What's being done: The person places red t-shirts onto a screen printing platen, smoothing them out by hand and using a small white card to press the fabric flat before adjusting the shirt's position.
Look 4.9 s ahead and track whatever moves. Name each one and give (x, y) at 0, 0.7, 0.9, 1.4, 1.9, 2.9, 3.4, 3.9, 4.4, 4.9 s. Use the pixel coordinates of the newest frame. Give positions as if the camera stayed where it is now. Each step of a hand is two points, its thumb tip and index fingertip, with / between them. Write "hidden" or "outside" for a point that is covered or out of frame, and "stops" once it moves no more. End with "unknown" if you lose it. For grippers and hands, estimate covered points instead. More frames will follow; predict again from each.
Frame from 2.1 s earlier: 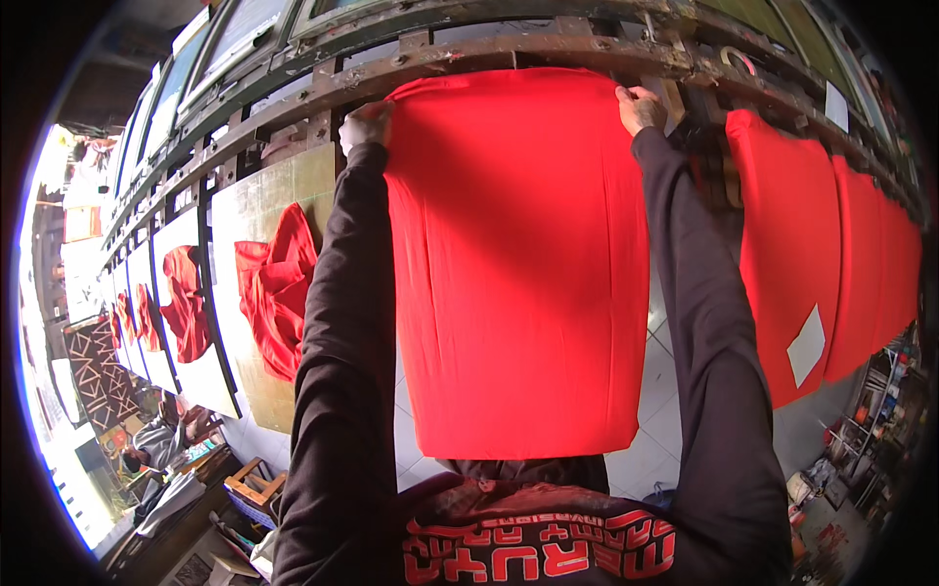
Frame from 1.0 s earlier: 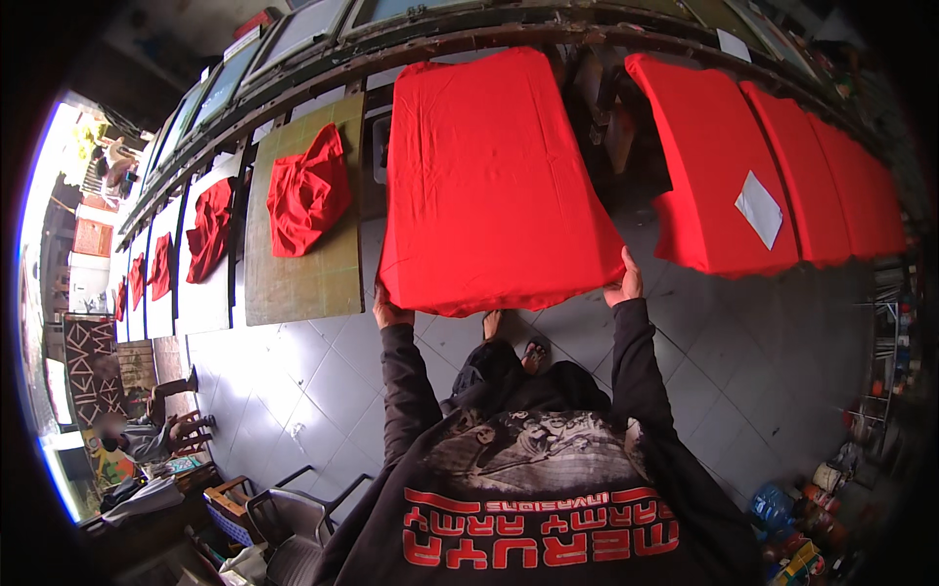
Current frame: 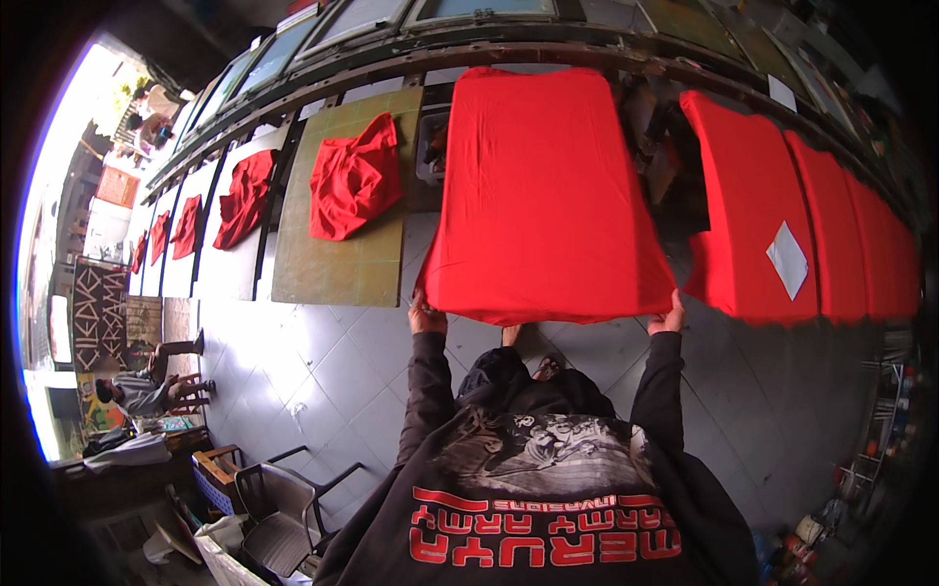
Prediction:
red t-shirt: (537, 190) (532, 196) (531, 196) (531, 193) (532, 203) (536, 237) (537, 234) (535, 236) (531, 236) (537, 228)
left hand: (417, 291)/(421, 284) (481, 320)/(482, 321) (481, 321)/(481, 322) (484, 320)/(480, 318) (473, 322)/(473, 314) (451, 90)/(445, 102) (453, 88)/(444, 92) (435, 131)/(452, 139) (430, 175)/(453, 181) (434, 159)/(458, 167)
right hand: (675, 288)/(664, 283) (589, 325)/(587, 319) (587, 318)/(588, 319) (586, 317)/(590, 315) (584, 336)/(594, 309) (604, 91)/(614, 105) (611, 87)/(619, 95) (639, 148)/(635, 151) (626, 188)/(619, 184) (648, 197)/(635, 199)

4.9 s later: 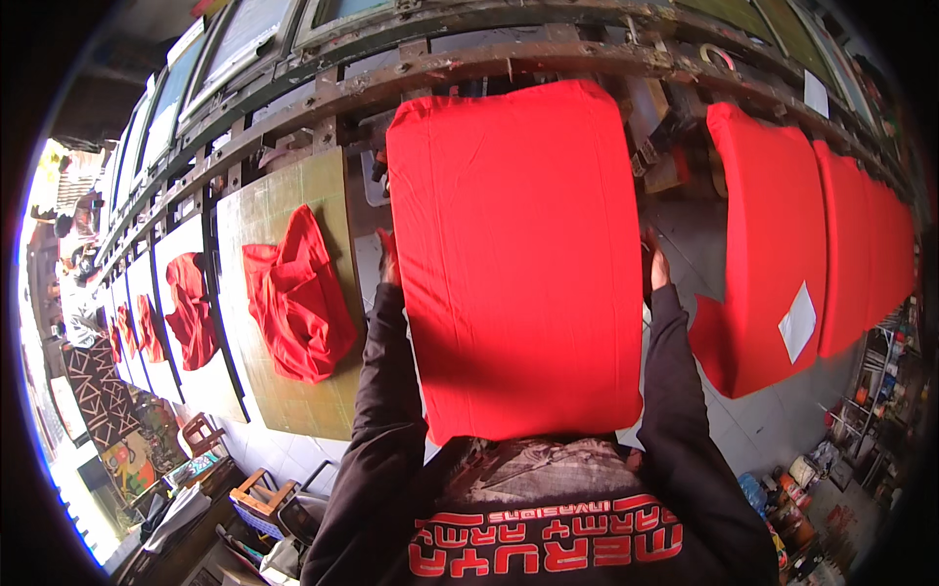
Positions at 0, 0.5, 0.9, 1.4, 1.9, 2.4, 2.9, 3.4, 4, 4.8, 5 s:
red t-shirt: (518, 258) (519, 273) (511, 276) (510, 260) (516, 277) (520, 281) (522, 275) stops
small white card: (797, 322) (797, 322) (797, 322) (797, 322) (797, 322) (797, 322) (797, 322) (797, 315) (781, 310) (596, 407) (594, 400)
left hand: (381, 231)/(413, 224) (416, 395)/(438, 379) (387, 392)/(394, 375) (385, 384)/(389, 368) (410, 415)/(428, 387) (485, 412)/(488, 398) (480, 402)/(481, 389) (439, 415)/(441, 400) (464, 442)/(469, 435) (465, 352)/(431, 331) (444, 365)/(403, 351)
right hand: (651, 233)/(634, 230) (645, 346)/(623, 345) (660, 343)/(650, 331) (658, 330)/(648, 318) (657, 351)/(646, 341) (579, 410)/(578, 392) (580, 414)/(580, 397) (777, 293)/(791, 288) (765, 301)/(767, 296) (576, 408)/(573, 374) (572, 405)/(567, 370)

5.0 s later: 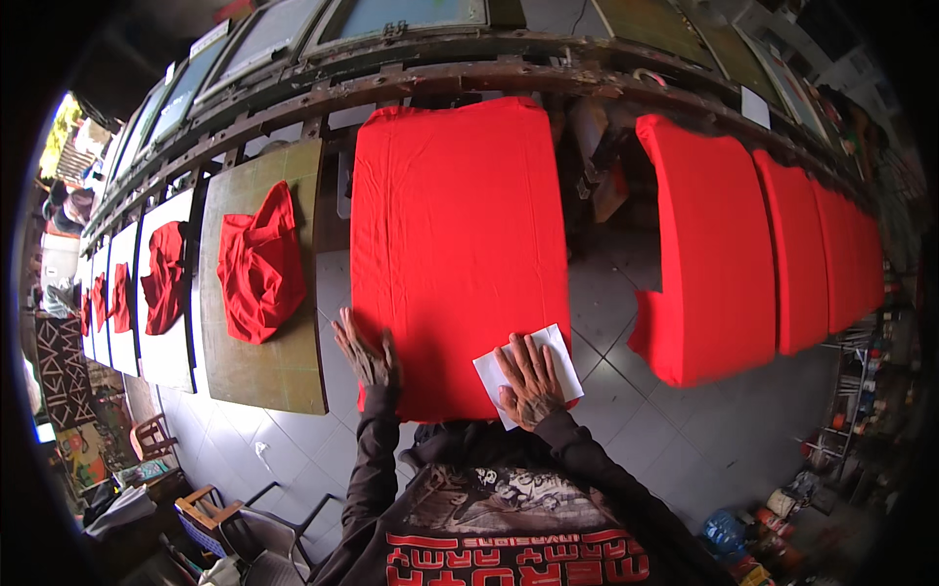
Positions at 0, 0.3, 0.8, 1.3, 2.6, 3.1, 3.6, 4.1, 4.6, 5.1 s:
red t-shirt: (459, 256) (459, 256) (459, 256) (459, 256) (459, 256) (459, 256) (478, 260) (474, 259) (458, 255) (458, 255)
small white card: (528, 375) (519, 232) (529, 296) (489, 394) (406, 167) (406, 295) (399, 252) (394, 211) (392, 259) (400, 250)
left hand: (385, 332)/(348, 312) (387, 336)/(349, 317) (380, 331)/(357, 310) (523, 412)/(514, 370) (425, 183)/(424, 144) (419, 302)/(419, 261) (385, 116)/(382, 117) (394, 137)/(383, 121) (418, 290)/(419, 246) (417, 280)/(416, 235)
right hand: (508, 387)/(502, 348) (503, 244)/(498, 203) (515, 303)/(511, 262) unknown

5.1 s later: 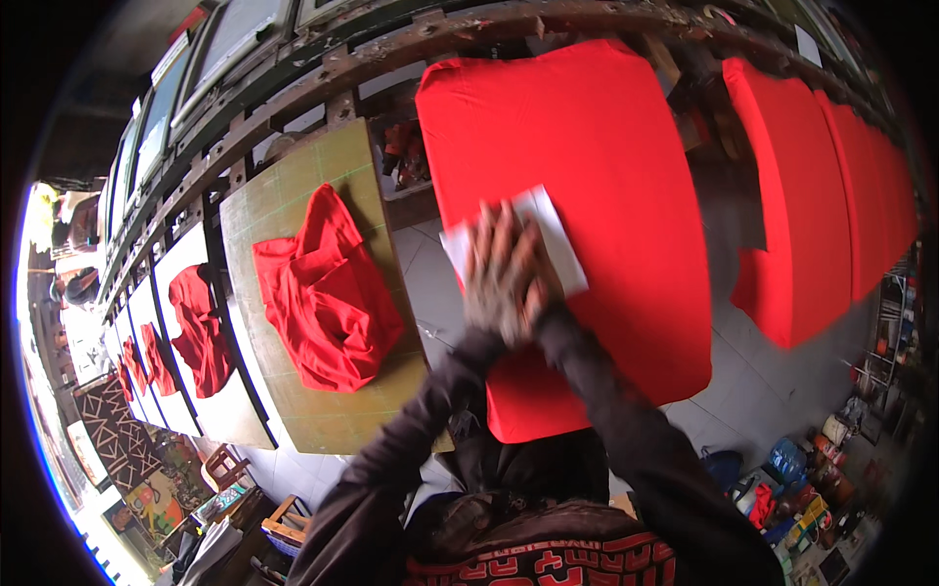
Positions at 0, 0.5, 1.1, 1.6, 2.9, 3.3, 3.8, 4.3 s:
small white card: (514, 249) (592, 299) (579, 141) (631, 177) (604, 395) (638, 181) (648, 213) (541, 364)
left hand: (547, 285)/(532, 228) (612, 336)/(617, 278) (598, 165)/(599, 121) (467, 142)/(457, 108) (455, 143)/(450, 107) (457, 139)/(453, 102) (448, 145)/(443, 109) (452, 138)/(445, 102)
right hand: (491, 262)/(501, 211) (548, 298)/(557, 253) (557, 135)/(579, 95) (579, 166)/(606, 125) (565, 400)/(587, 358) (589, 176)/(622, 135) (591, 215)/(621, 165) (485, 383)/(498, 328)

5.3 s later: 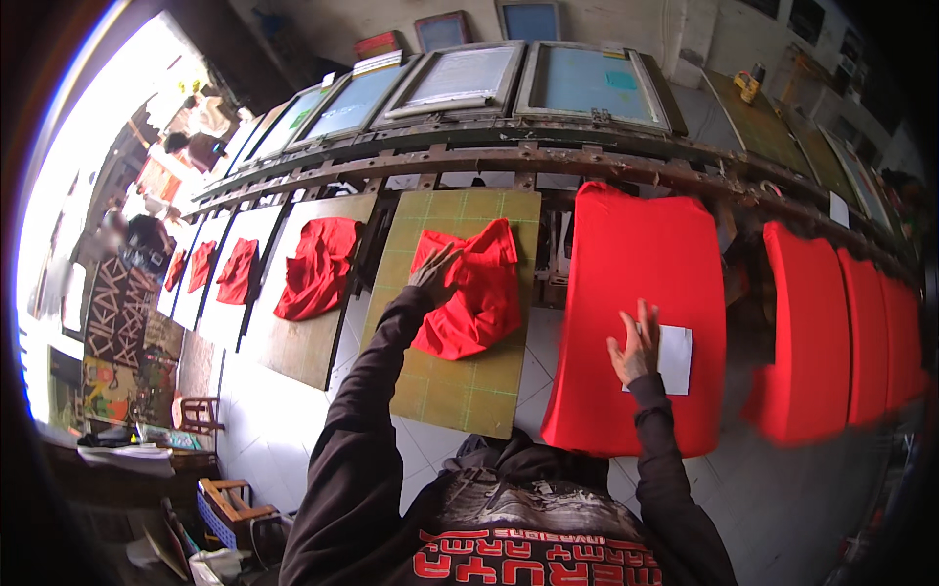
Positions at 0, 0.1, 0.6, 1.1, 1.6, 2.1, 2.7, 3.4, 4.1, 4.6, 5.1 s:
red t-shirt: (467, 290) (481, 289) (427, 253) (374, 150) (413, 132) (302, 277) (423, 341) (448, 346) (405, 350) (329, 405) (264, 464)
left hand: (461, 282)/(462, 248) (470, 283)/(471, 253) (371, 233)/(374, 223) (271, 125)/(283, 113) (267, 45)/(271, 40) (232, 320)/(236, 308) (339, 379)/(343, 379) (408, 259)/(404, 252) (331, 267)/(324, 261) (221, 300)/(210, 292) (140, 361)/(139, 352)
right hand: (615, 341)/(625, 314) (581, 326)/(589, 301) (506, 240)/(501, 219) (528, 77)/(517, 60) outside (542, 394)/(568, 390) (522, 400)/(536, 416) (554, 275)/(553, 268) (548, 279)/(548, 270) (502, 367)/(502, 362) (488, 567)/(486, 564)

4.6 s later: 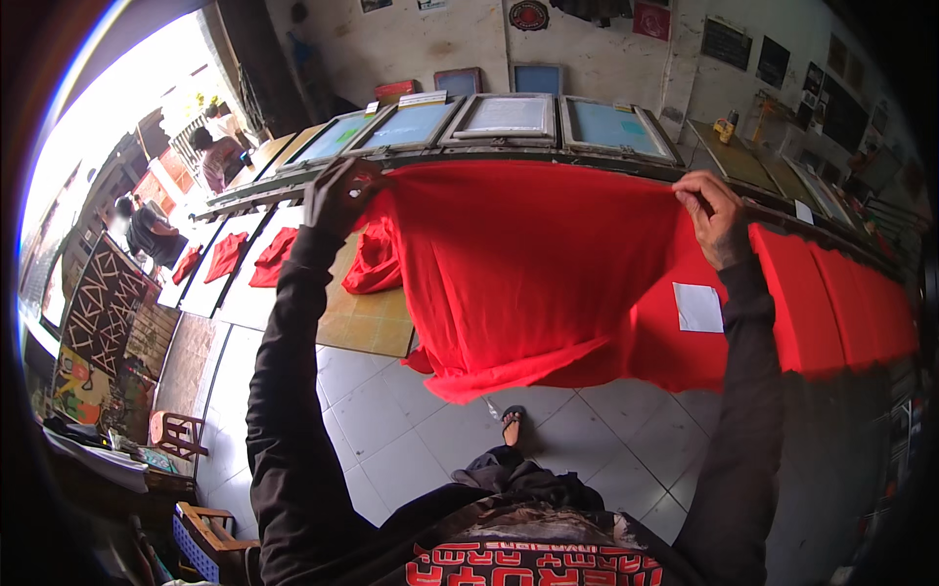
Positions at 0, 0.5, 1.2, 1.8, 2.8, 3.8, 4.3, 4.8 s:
red t-shirt: (525, 271) (534, 265) (550, 461) (519, 401) (530, 281) (532, 293) stops
left hand: (385, 187)/(374, 177) (302, 179)/(303, 172) (356, 453)/(352, 425) (427, 345)/(431, 353) (463, 183)/(463, 188) (433, 361)/(437, 371) (423, 367)/(428, 366) (425, 346)/(438, 341)
right hand: (683, 193)/(684, 189) (751, 194)/(750, 185) (764, 490)/(763, 474) (620, 357)/(617, 358) (607, 186)/(606, 192) (610, 374)/(617, 377) (636, 370)/(633, 376) (631, 364)/(621, 361)

